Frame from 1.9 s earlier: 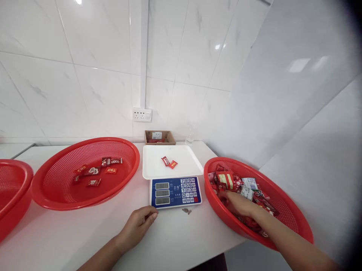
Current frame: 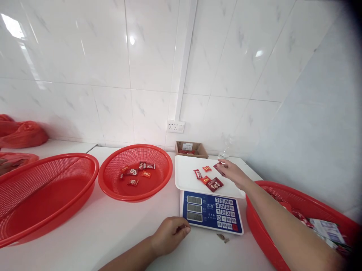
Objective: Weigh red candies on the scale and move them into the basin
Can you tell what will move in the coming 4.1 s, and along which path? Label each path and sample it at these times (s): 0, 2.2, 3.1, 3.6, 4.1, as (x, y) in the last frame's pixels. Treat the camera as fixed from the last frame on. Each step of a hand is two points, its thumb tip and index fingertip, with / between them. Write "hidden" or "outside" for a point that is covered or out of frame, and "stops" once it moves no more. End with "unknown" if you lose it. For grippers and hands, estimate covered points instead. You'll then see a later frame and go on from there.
handful of dark red candy packets: (219, 172) (205, 180) stops
left hand: (188, 229)/(190, 233) (189, 227)/(190, 234) (189, 230)/(191, 234) (187, 226)/(190, 229) (215, 215)/(211, 190)

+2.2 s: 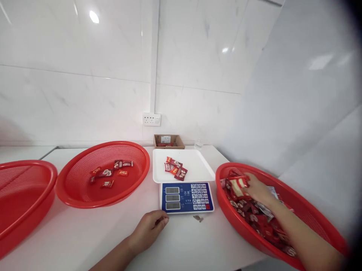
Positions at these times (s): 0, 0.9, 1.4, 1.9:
left hand: (167, 218)/(169, 224) (167, 221)/(170, 224) (166, 217)/(168, 220) (189, 202)/(186, 179)

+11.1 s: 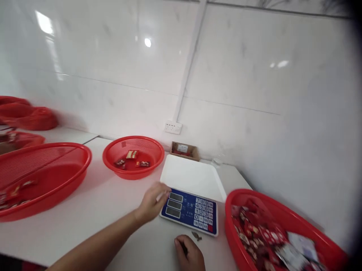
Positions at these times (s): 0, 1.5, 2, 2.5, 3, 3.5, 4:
handful of red and white candies: hidden hidden (287, 239) (236, 201) (199, 173) (196, 171) (189, 179)
left hand: (168, 191)/(170, 190) (182, 232)/(187, 233) (182, 233)/(186, 232) (182, 234)/(186, 233) (180, 237)/(186, 236) stops

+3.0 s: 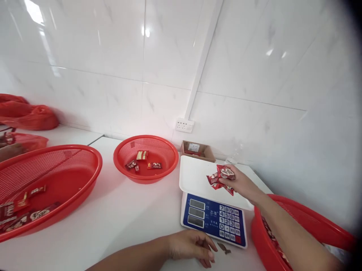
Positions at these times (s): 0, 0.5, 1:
handful of red and white candies: (222, 178) (215, 174) (207, 182)
right hand: (221, 177)/(223, 168) (211, 174)/(213, 167) (218, 173)/(218, 176)

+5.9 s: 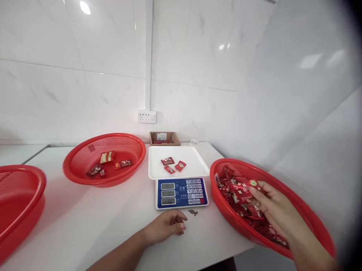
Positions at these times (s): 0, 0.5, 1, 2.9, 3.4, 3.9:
bunch of red patterned candy packets: hidden hidden hidden (208, 188) (166, 217) (161, 223)
left hand: (186, 225)/(187, 221) (182, 220)/(186, 224) (185, 222)/(185, 236) (191, 224)/(185, 194) (168, 219)/(171, 208) (160, 216)/(166, 212)

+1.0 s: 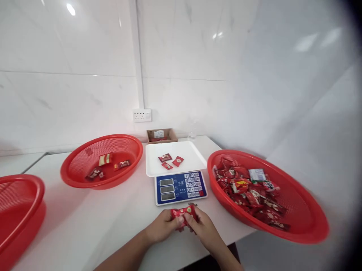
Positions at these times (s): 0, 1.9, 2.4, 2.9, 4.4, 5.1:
bunch of red patterned candy packets: hidden (204, 181) (165, 212) (162, 219) (160, 221) (159, 221)
small orange-red candy: hidden hidden hidden hidden (178, 217) (169, 167)
left hand: (184, 216)/(185, 229) (189, 217)/(183, 189) (166, 214)/(170, 204) (160, 212)/(166, 208) (158, 212)/(162, 208) (158, 213)/(162, 209)
right hand: (185, 211)/(186, 219) (206, 178)/(205, 172) unknown

